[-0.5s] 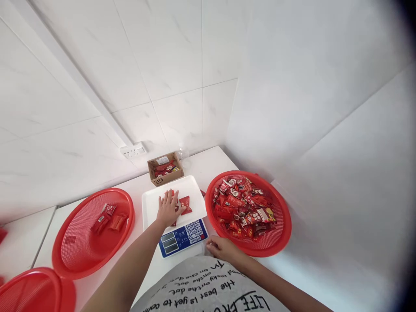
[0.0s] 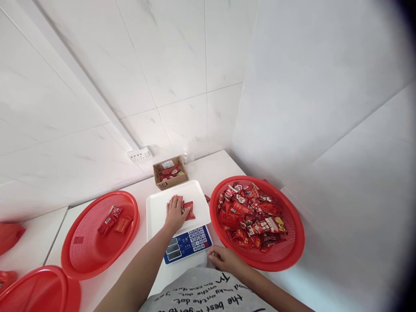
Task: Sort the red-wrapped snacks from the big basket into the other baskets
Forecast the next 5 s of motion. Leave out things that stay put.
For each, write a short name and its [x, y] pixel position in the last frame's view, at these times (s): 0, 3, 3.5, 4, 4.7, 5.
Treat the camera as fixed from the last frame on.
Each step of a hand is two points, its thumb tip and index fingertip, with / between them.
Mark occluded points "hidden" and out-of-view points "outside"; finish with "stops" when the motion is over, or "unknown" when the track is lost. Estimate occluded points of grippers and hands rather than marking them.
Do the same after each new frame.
round red mesh basket: [39, 292] hidden [78, 283] [60, 289] outside outside
red snack packet with cream pattern: [188, 211] [188, 211] [188, 211] [179, 209] [78, 261] [18, 309]
right hand: [208, 257]/[206, 258] [187, 241]/[187, 228] [185, 216]/[190, 207] [189, 210]/[186, 202] [167, 235]/[166, 221] [173, 227]/[171, 223]

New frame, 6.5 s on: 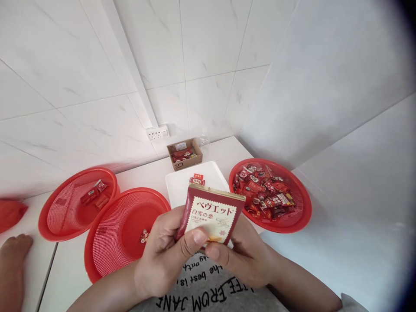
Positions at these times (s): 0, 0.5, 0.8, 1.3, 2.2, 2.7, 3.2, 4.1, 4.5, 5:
square maroon and cream biscuit packet: [211, 218] [216, 223] [216, 225] [215, 228] [216, 226] [216, 238] [216, 246] [202, 210] [197, 186] [191, 183]
left hand: [201, 230]/[218, 221] [209, 247]/[233, 249] [207, 248]/[234, 254] [211, 251]/[229, 278] [212, 242]/[233, 251] [219, 262]/[231, 269] [224, 277]/[229, 278] [206, 213]/[218, 210] [200, 188]/[202, 199] [194, 191]/[197, 201]
right hand: [209, 251]/[197, 257] [220, 252]/[197, 259] [223, 258]/[198, 266] [228, 270]/[195, 269] [223, 238]/[198, 251] [219, 259]/[198, 266] [228, 280]/[211, 274] [217, 215]/[199, 228] [200, 187]/[200, 198] [196, 189]/[199, 199]

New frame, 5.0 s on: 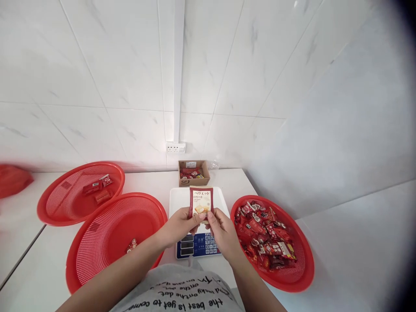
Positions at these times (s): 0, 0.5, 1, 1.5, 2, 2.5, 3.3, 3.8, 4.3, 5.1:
square maroon and cream biscuit packet: [202, 204] [203, 211] [205, 212] [206, 212] [203, 210] [204, 211] [195, 222] [206, 224] [203, 232] [187, 228]
slim red candy with white label: [199, 202] [199, 202] [199, 202] [199, 202] [199, 202] [199, 202] [199, 202] [199, 202] [199, 202] [207, 210]
left hand: [206, 213]/[205, 223] [206, 214]/[208, 215] [207, 216]/[207, 210] [208, 216]/[209, 211] [209, 211]/[210, 206] [210, 210]/[211, 204] [200, 225]/[201, 218] [208, 223]/[209, 221] [206, 222]/[205, 221] [191, 219]/[190, 220]
right hand: [208, 211]/[207, 222] [207, 214]/[202, 216] [206, 214]/[200, 206] [207, 215]/[202, 208] [209, 212]/[206, 214] [209, 211]/[205, 212] [199, 225]/[198, 229] [210, 223]/[206, 223] [206, 223]/[200, 226] [211, 214]/[207, 206]

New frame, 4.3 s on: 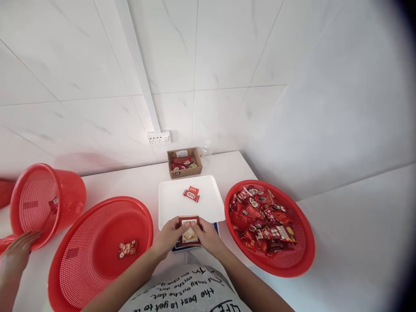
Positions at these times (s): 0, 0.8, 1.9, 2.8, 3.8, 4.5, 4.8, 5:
square maroon and cream biscuit packet: [189, 231] [172, 233] [213, 238] [205, 248] [207, 253] [211, 251] [211, 247] [192, 238]
slim red candy with white label: [191, 196] [197, 204] [217, 224] [214, 229] [216, 232] [216, 234] [218, 234] [210, 236]
left hand: [190, 221]/[193, 218] [173, 220]/[174, 219] [202, 221]/[204, 219] [199, 225]/[204, 227] [201, 220]/[208, 216] [206, 234]/[210, 232] [201, 230]/[206, 228] [186, 226]/[189, 223]
right hand: [192, 220]/[188, 223] [201, 207]/[197, 199] [207, 223]/[205, 225] [203, 229]/[198, 228] [207, 227]/[202, 233] [205, 231]/[204, 237] [205, 231]/[206, 238] [200, 234]/[201, 238]

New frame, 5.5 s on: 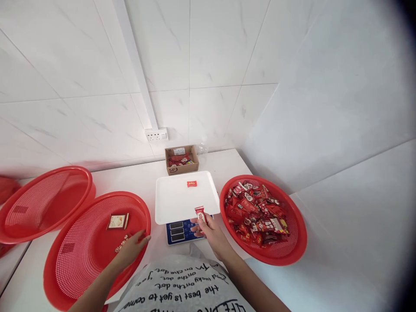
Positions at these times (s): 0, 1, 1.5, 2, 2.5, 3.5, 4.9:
slim red candy with white label: [201, 215] [200, 219] [214, 224] [211, 225] [207, 226] [135, 210] [144, 227]
small orange-red candy: [192, 184] [192, 184] [192, 184] [192, 184] [192, 184] [192, 184] [186, 243]
left hand: [149, 232]/[146, 230] [198, 209]/[197, 216] [205, 203]/[213, 227] [205, 195]/[203, 224] [197, 217]/[223, 223] [142, 211]/[139, 218] [187, 230]/[188, 226]
right hand: [198, 216]/[196, 217] [202, 230]/[191, 235] [216, 249]/[196, 272] [211, 254]/[191, 278] [209, 254]/[186, 282] [196, 189]/[195, 181] [186, 237]/[182, 226]

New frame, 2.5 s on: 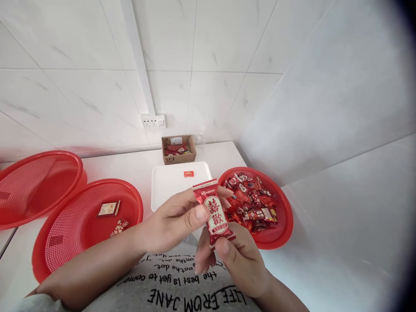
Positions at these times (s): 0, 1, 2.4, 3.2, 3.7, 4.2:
slim red candy with white label: [214, 213] [131, 199] [138, 215] stops
small orange-red candy: [188, 173] [188, 173] [182, 230] hidden hidden [141, 207]
left hand: [207, 203]/[231, 211] [138, 199]/[135, 206] [185, 218]/[185, 214] unknown
right hand: [217, 241]/[191, 268] [193, 179]/[192, 172] [182, 225]/[179, 214] [232, 209]/[232, 197] [232, 218]/[228, 208] [232, 224]/[233, 206]

